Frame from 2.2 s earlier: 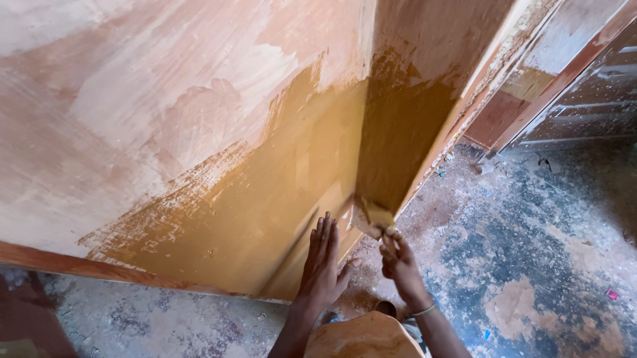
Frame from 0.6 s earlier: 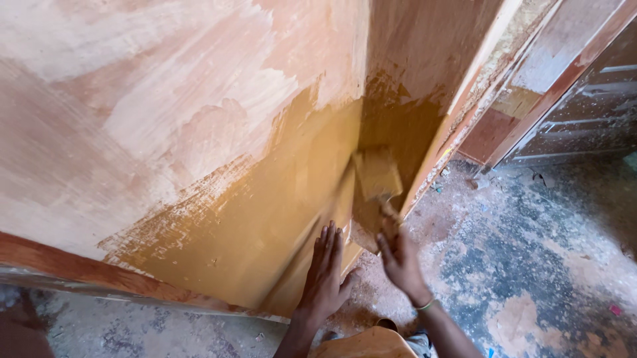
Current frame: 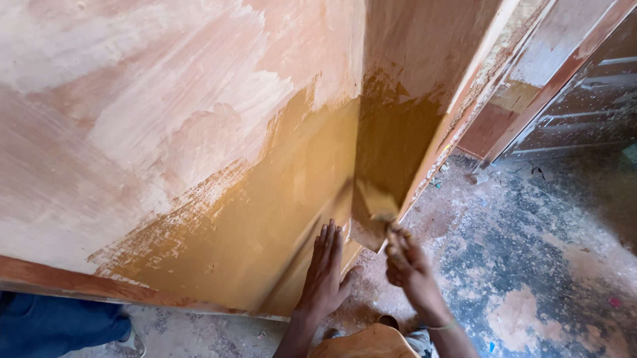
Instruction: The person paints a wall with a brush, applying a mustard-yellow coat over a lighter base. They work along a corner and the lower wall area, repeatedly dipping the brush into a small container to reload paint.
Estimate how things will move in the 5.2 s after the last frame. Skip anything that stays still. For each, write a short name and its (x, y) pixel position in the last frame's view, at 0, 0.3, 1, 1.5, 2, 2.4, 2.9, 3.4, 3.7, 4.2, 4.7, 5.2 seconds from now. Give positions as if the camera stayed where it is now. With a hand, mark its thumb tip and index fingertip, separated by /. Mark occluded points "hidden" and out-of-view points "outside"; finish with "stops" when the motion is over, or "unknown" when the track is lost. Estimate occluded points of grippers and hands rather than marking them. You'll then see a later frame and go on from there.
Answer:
wide paintbrush coated in mustard-yellow paint: (384, 212) (408, 176) (386, 215) (389, 220) (374, 222) (390, 176) (426, 220) (401, 190) (429, 218) (428, 202) (384, 207) (381, 211)
left hand: (361, 267)/(336, 227) (363, 265)/(339, 224) (359, 261)/(334, 223) (358, 259)/(334, 221) (361, 259)/(337, 220) (358, 257)/(334, 219) (357, 257)/(340, 217) (348, 260)/(333, 218) (349, 258)/(333, 218) (351, 255)/(336, 213) (346, 251)/(334, 210) (346, 248)/(334, 209)
right hand: (395, 250)/(390, 231) (407, 238)/(411, 208) (398, 252)/(393, 233) (394, 254)/(400, 233) (376, 260)/(382, 232) (392, 225)/(400, 190) (421, 264)/(434, 236) (403, 234)/(408, 205) (420, 270)/(431, 240) (422, 253)/(432, 222) (387, 245)/(390, 222) (389, 249)/(383, 227)

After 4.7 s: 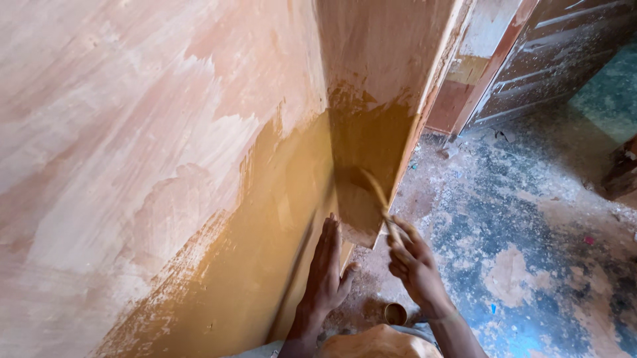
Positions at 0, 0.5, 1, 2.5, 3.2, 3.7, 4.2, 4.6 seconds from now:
wide paintbrush coated in mustard-yellow paint: (383, 207) (382, 212) (446, 224) (438, 230) (411, 238) (411, 227) (370, 234) (443, 243)
right hand: (395, 246)/(392, 221) (399, 250)/(388, 228) (465, 273)/(456, 247) (456, 272)/(442, 245) (432, 278)/(422, 258) (433, 262)/(424, 244) (388, 254)/(378, 243) (454, 274)/(447, 257)

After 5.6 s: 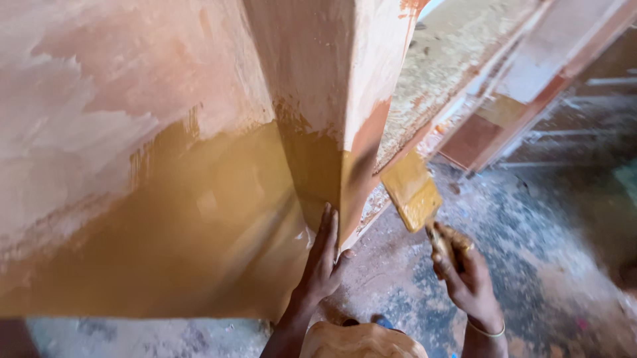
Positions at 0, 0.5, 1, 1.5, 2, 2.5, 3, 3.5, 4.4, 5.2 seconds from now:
wide paintbrush coated in mustard-yellow paint: (420, 208) (367, 229) (398, 178) (380, 156) (372, 237) (441, 133) (371, 237) (458, 124) (461, 114) (426, 141)
left hand: (352, 250)/(331, 211) (362, 238)/(334, 212) (367, 230)/(336, 206) (365, 233)/(335, 209) (356, 229)/(329, 205) (365, 230)/(339, 202) (354, 236)/(327, 222) (359, 227)/(332, 212) (352, 224)/(328, 210) (346, 230)/(323, 217)
right hand: (438, 257)/(439, 229) (390, 256)/(386, 239) (434, 197)/(412, 188) (406, 181)/(389, 166) (387, 251)/(382, 235) (478, 188)/(471, 158) (393, 250)/(383, 238) (466, 141)/(462, 135) (468, 132)/(463, 126) (445, 165)/(439, 153)

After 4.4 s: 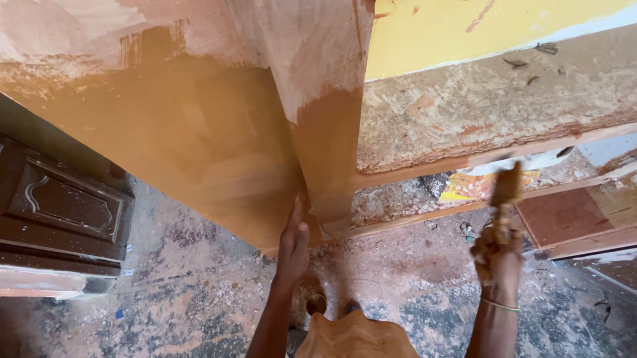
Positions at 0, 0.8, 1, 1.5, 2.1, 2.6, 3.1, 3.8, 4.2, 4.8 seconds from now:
wide paintbrush coated in mustard-yellow paint: (505, 198) (447, 201) (487, 198) (374, 213) (366, 214) (462, 202) (356, 217) (417, 196) (393, 206) (339, 241)
left hand: (304, 223)/(299, 198) (295, 224)/(290, 201) (304, 223)/(298, 197) (312, 219)/(301, 188) (319, 222)/(304, 190) (317, 222)/(303, 189) (316, 223)/(304, 193) (313, 222)/(304, 196) (305, 221)/(300, 195) (301, 222)/(303, 198)
right hand: (500, 222)/(496, 212) (447, 237)/(453, 222) (480, 228)/(479, 216) (395, 245)/(385, 241) (382, 243)/(369, 260) (470, 230)/(456, 218) (367, 256)/(363, 251) (423, 231)/(410, 221) (404, 246)/(402, 227) (365, 265)/(357, 274)

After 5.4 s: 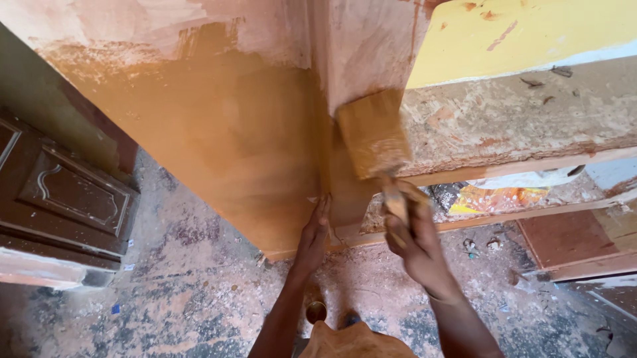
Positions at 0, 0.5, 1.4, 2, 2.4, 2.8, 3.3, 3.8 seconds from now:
wide paintbrush coated in mustard-yellow paint: (381, 159) (361, 251) (366, 214) (343, 243) (414, 235) (352, 237) (373, 230) (341, 251)
right hand: (393, 223)/(394, 191) (374, 283)/(368, 264) (373, 241)/(368, 229) (346, 271)/(345, 261) (407, 253)/(410, 249) (358, 267)/(356, 258) (380, 265)/(381, 243) (348, 275)/(348, 252)

